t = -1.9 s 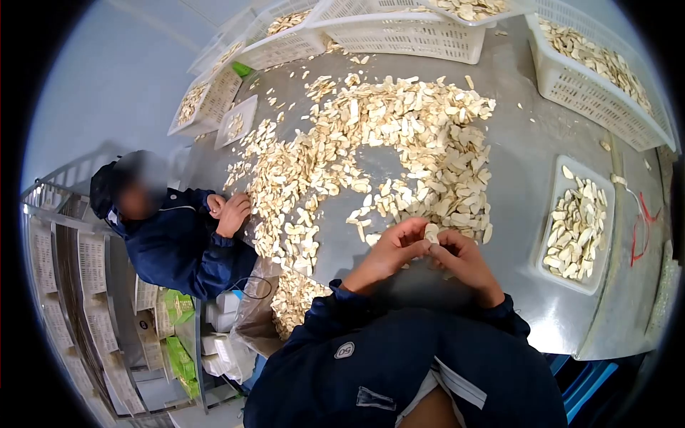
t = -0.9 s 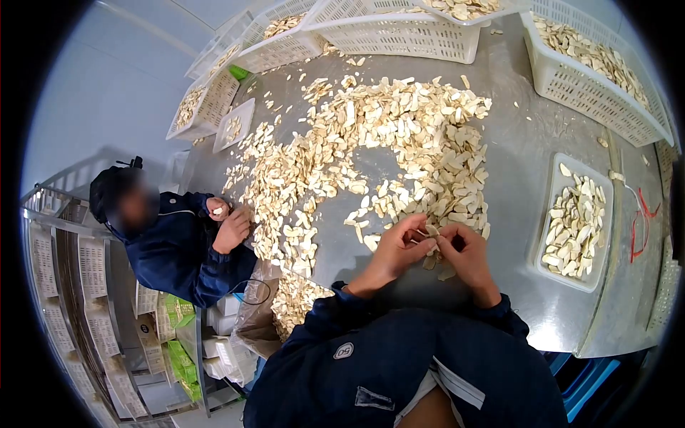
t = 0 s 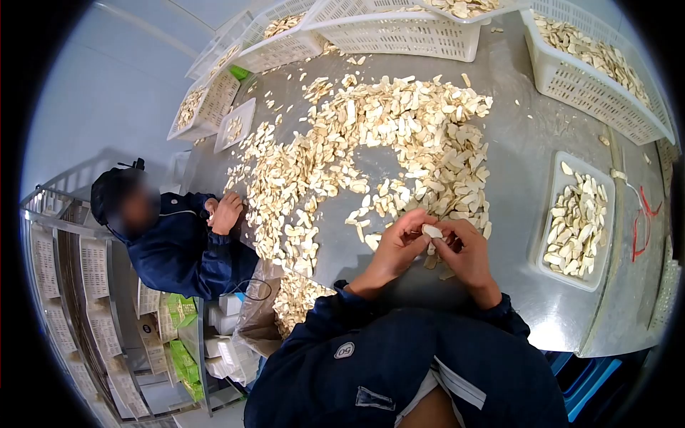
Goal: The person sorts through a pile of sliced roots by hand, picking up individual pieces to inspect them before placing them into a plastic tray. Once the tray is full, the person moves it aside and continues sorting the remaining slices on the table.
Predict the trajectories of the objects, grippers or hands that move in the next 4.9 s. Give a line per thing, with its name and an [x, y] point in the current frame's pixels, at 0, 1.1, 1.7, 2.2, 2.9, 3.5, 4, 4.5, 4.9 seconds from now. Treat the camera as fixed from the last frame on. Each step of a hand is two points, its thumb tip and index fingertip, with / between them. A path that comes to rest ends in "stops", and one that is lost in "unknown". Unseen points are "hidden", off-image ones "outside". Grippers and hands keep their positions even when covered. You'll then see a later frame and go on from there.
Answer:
pale oval root slice: [432, 231] [457, 223] [460, 223] hidden hidden hidden hidden hidden hidden
pale root slice: hidden hidden hidden hidden hidden hidden [371, 206] [443, 248] [455, 251]
left hand: [427, 239]/[428, 212] [428, 235]/[431, 229] [412, 248]/[403, 256] [363, 210]/[360, 205] [367, 203]/[366, 197] [386, 209]/[382, 205] [373, 211]/[372, 205] [441, 255]/[446, 245] [439, 245]/[441, 235]
right hand: [437, 241]/[440, 228] [452, 227]/[445, 222] [452, 227]/[443, 232] [449, 229]/[442, 227] [435, 244]/[424, 246] [437, 235]/[425, 239] [439, 238]/[430, 241] [457, 229]/[448, 227] [459, 221]/[441, 228]

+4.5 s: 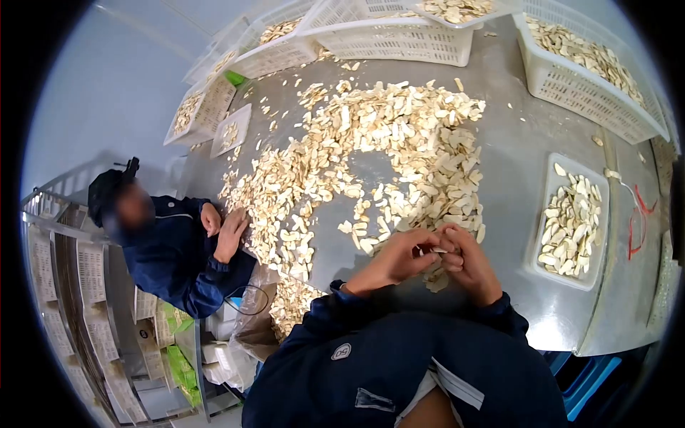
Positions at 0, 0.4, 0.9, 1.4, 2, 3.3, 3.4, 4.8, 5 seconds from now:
left hand: [435, 257]/[440, 248] [433, 248]/[435, 238] [418, 278]/[419, 264] [419, 276]/[421, 267] [426, 236]/[422, 245] [407, 276]/[408, 284] [404, 277]/[405, 285] [355, 279]/[363, 280] [356, 275]/[368, 278]
right hand: [450, 232]/[441, 230] [453, 224]/[435, 231] [446, 229]/[438, 230] [448, 232]/[438, 234] [455, 231]/[443, 241] [417, 269]/[413, 272] [414, 274]/[409, 273] [382, 236]/[377, 245] [327, 297]/[330, 305]

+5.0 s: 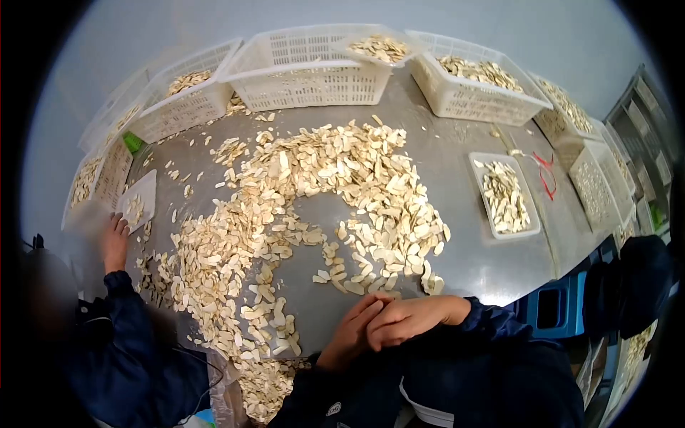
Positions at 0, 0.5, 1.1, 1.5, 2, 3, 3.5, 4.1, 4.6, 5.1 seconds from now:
left hand: [382, 304]/[392, 302] [410, 315]/[416, 315] [444, 292]/[444, 286] [428, 262]/[435, 255] [433, 256]/[435, 243] unknown
right hand: [374, 338]/[374, 348] [411, 364]/[400, 377] [456, 325]/[444, 340] [467, 222]/[458, 224] [457, 249]/[452, 239] unknown

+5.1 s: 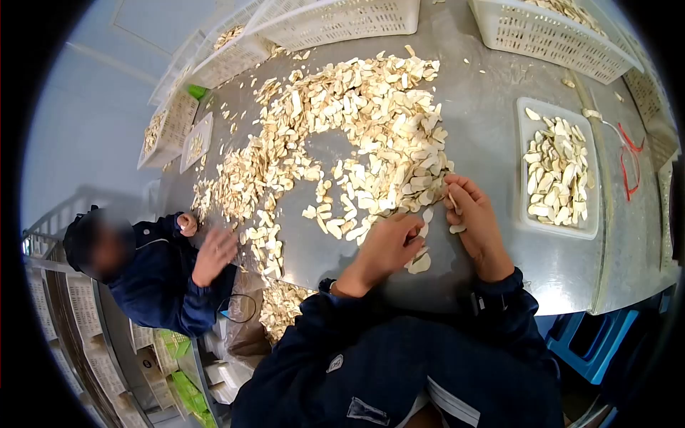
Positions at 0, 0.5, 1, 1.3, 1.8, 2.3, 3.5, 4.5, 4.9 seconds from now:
thin pale root slice: hidden hidden [406, 242] [403, 232] [404, 229] [408, 226] [433, 229] [415, 242] [413, 247]
left hand: [420, 236]/[418, 228] [323, 226]/[319, 224] [410, 249]/[409, 236] [399, 237]/[398, 226] [398, 234]/[401, 226] [398, 233]/[401, 226] [386, 237]/[388, 230] [384, 258]/[380, 245] [334, 225]/[330, 216]
right hand: [453, 183]/[445, 179] [419, 250]/[414, 238] [423, 223]/[425, 211] [410, 241]/[410, 225] [409, 237]/[411, 225] [408, 233]/[411, 220] [423, 212]/[409, 215] [408, 224]/[397, 223] [404, 233]/[394, 237]

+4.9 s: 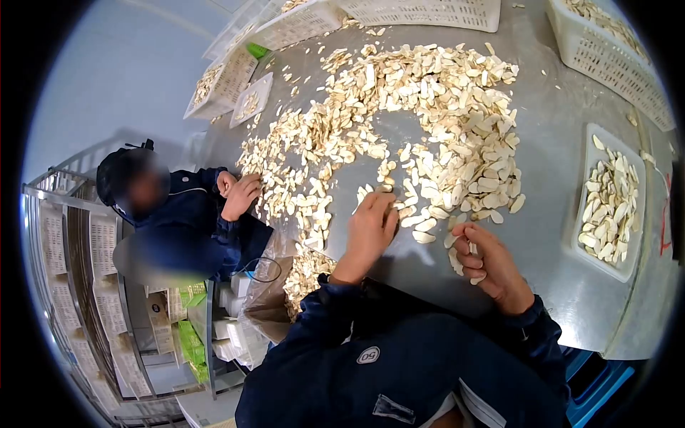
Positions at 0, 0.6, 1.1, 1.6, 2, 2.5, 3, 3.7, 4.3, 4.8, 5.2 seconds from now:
left hand: [395, 209]/[392, 199] [360, 206]/[352, 193] [360, 202]/[353, 190] [376, 185]/[375, 170] [400, 180]/[406, 171] [416, 198]/[421, 189] [411, 205]/[411, 194] [379, 196]/[374, 185] [409, 185]/[412, 177] [427, 186]/[425, 177] [412, 194]/[416, 183]
right hand: [468, 232]/[457, 234] [473, 226]/[464, 225] [475, 225]/[467, 222] [471, 230]/[463, 227] [479, 227]/[472, 222] stops

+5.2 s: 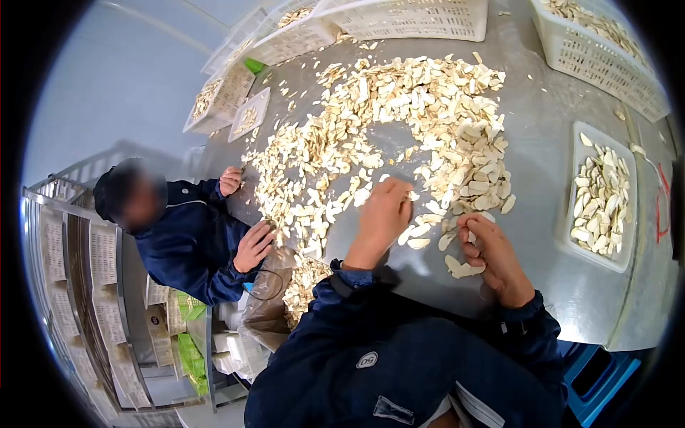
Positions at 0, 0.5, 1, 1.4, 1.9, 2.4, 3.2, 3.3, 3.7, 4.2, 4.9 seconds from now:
left hand: [405, 199]/[408, 188] [411, 199]/[409, 185] [384, 181]/[383, 173] [388, 190]/[387, 181] [413, 232]/[412, 224] [408, 241]/[408, 223] [388, 240]/[387, 233] [412, 251]/[414, 237] [371, 216]/[373, 207] [386, 168]/[383, 159] [369, 172]/[371, 163]
right hand: [470, 222]/[460, 225] [470, 223]/[460, 226] [469, 222]/[450, 233] [474, 217]/[457, 229] stops

